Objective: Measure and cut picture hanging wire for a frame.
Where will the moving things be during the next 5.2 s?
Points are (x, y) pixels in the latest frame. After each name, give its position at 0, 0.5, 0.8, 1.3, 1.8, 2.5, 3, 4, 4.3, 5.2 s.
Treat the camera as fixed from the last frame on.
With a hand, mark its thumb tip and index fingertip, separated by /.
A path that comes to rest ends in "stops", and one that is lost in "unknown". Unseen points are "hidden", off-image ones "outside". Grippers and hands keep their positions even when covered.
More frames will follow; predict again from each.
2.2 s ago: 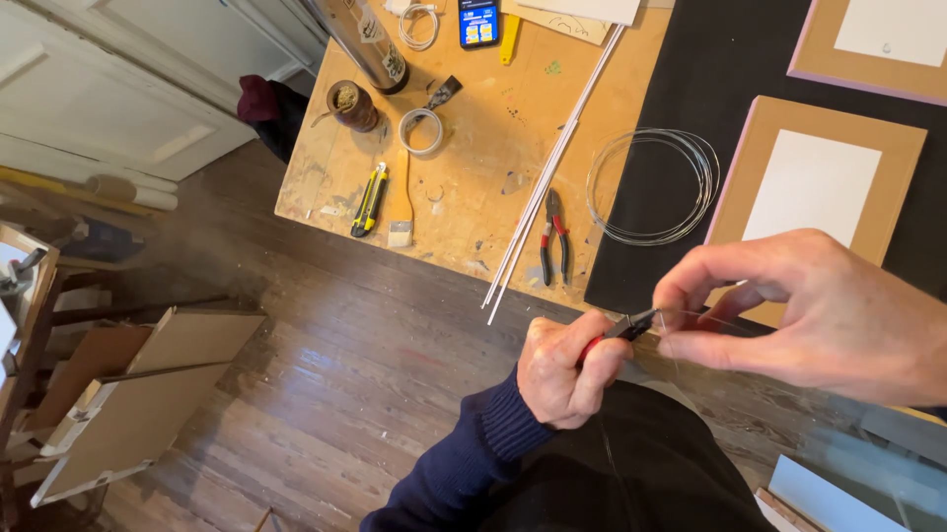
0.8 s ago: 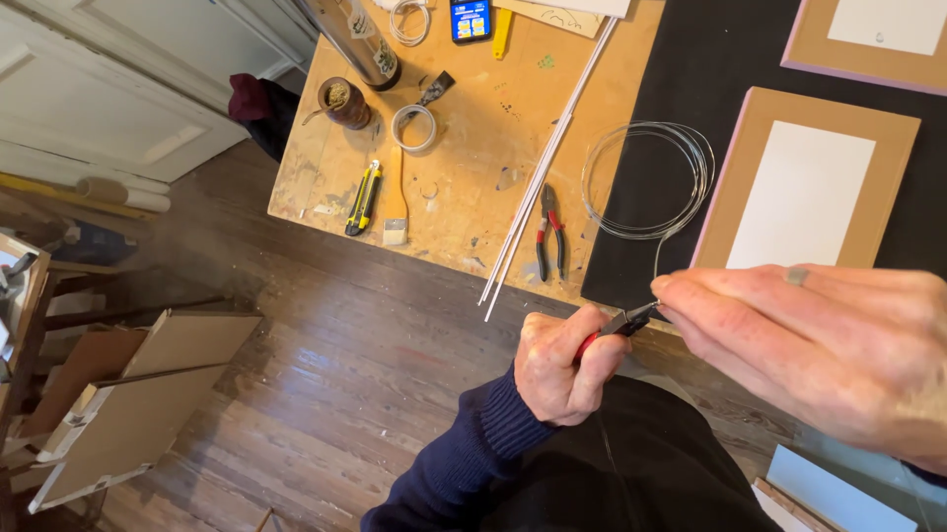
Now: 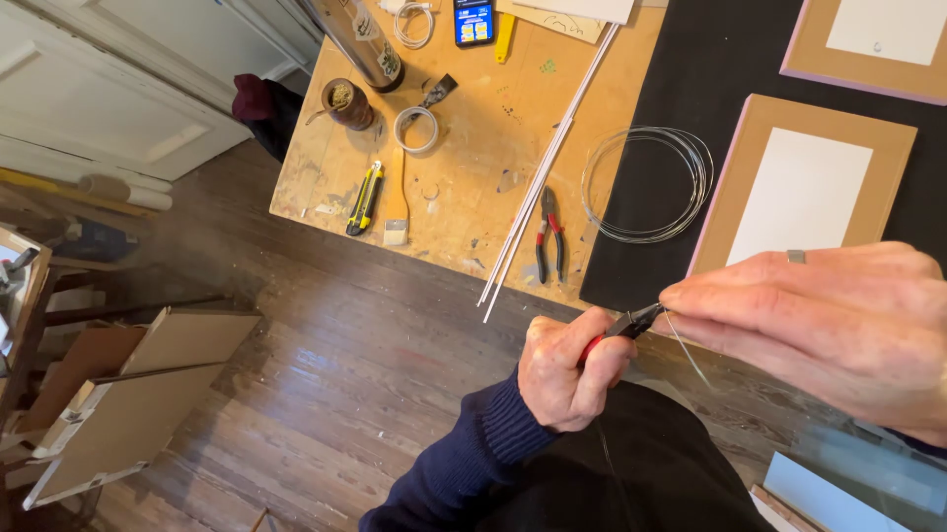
small red-handled pliers: (620, 328) (616, 323) (617, 321) (619, 326) (617, 325) (622, 306) (615, 340) (598, 345) (599, 349) (600, 378)
length of silver wire: (673, 328) (666, 266) (666, 264) (658, 300) (769, 324) (704, 261) (676, 287) (592, 321) (590, 323) (550, 312)
left hand: (625, 337)/(620, 354) (620, 332)/(617, 347) (620, 329)/(614, 349) (624, 336)/(618, 344) (599, 312)/(628, 345) (543, 268)/(556, 250) (574, 325)/(586, 314) (569, 335)/(568, 317) (568, 342)/(564, 326) (573, 372)/(572, 343)
right hand: (687, 336)/(682, 293) (694, 310)/(681, 300) (692, 322)/(682, 272) (685, 318)/(676, 287) (660, 292)/(619, 258) (607, 313)/(607, 329) (612, 364)/(635, 386) (591, 360)/(588, 337) (596, 365)/(603, 346) (590, 400)/(601, 384)

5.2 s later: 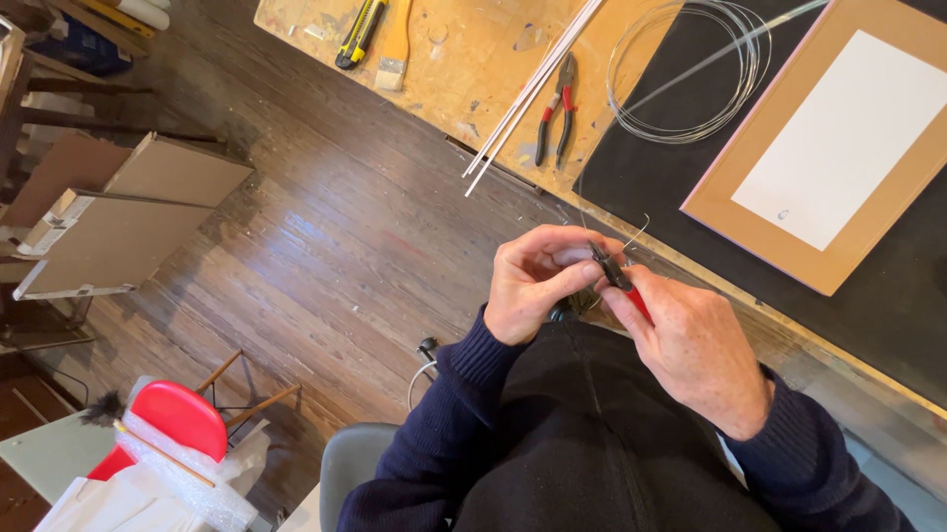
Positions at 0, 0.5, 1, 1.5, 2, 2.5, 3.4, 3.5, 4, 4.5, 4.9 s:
small red-handled pliers: (620, 279) (622, 289) (636, 294) (622, 262) (432, 288) (460, 270) (492, 103) (500, 102) (478, 109) stops
large red and black pliers: (559, 106) (559, 106) (559, 106) (559, 106) (559, 106) (559, 106) (559, 106) (559, 106) (593, 136) (535, 150) (546, 144)
length of silver wire: (583, 199) (595, 162) (579, 183) (549, 211) (423, 318) (364, 366) (364, 264) (378, 252) (423, 161) (514, 195) (533, 202)
left hand: (591, 269)/(598, 239) (591, 275)/(587, 239) (584, 263)/(590, 238) (538, 257)/(552, 248) (430, 328)/(429, 315) (398, 345)/(398, 338) (420, 276)/(419, 264) (429, 267)/(428, 256) (472, 212)/(472, 191) (522, 208)/(507, 186) (514, 213)/(521, 207)
right hand: (603, 299)/(618, 286) (590, 293)/(607, 292) (598, 288)/(626, 294) (591, 266)/(592, 239) (458, 307)/(459, 309) (477, 293)/(480, 297) (526, 141)/(552, 140) (527, 131)/(558, 133) (599, 156)/(624, 152) (536, 202)/(558, 175) (552, 185)/(585, 160)

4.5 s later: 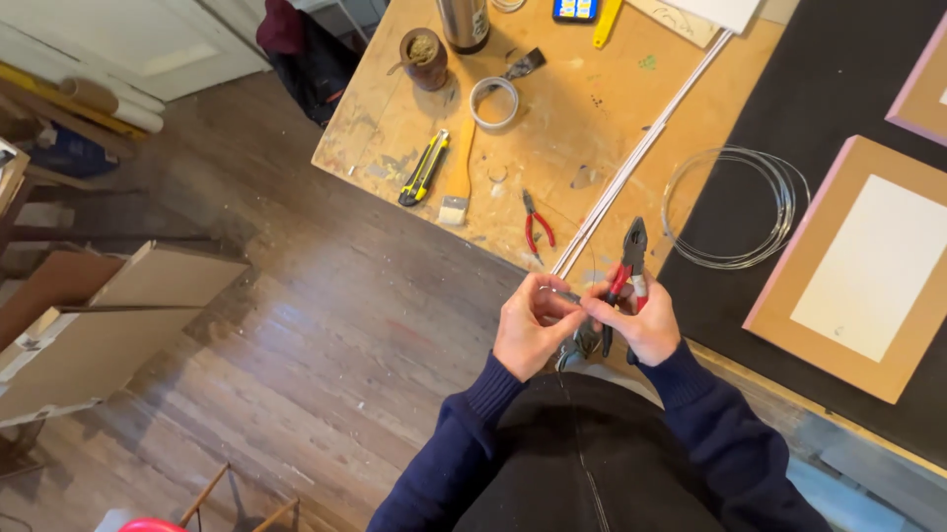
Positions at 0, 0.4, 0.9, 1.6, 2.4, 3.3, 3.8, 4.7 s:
large red and black pliers: (629, 276) (663, 285) (677, 326) (690, 361) (694, 368) (706, 378) (720, 398) (715, 428)
length of silver wire: (570, 296) (596, 306) (661, 311) (797, 398) (779, 412) (792, 420) (798, 444) (795, 449)
left hand: (580, 310)/(563, 287) (578, 317)/(581, 309) (588, 325)/(588, 319) (665, 381)/(663, 375) (665, 402)/(659, 398) (674, 418)/(682, 413) (679, 423)/(696, 420) (669, 429)/(695, 440)
right hand: (591, 302)/(608, 276) (616, 291)/(645, 268) (668, 314)/(663, 298) (644, 316)/(653, 296) (659, 299)/(685, 290) (644, 296)/(683, 305) (646, 311)/(687, 311) (626, 328)/(665, 331)

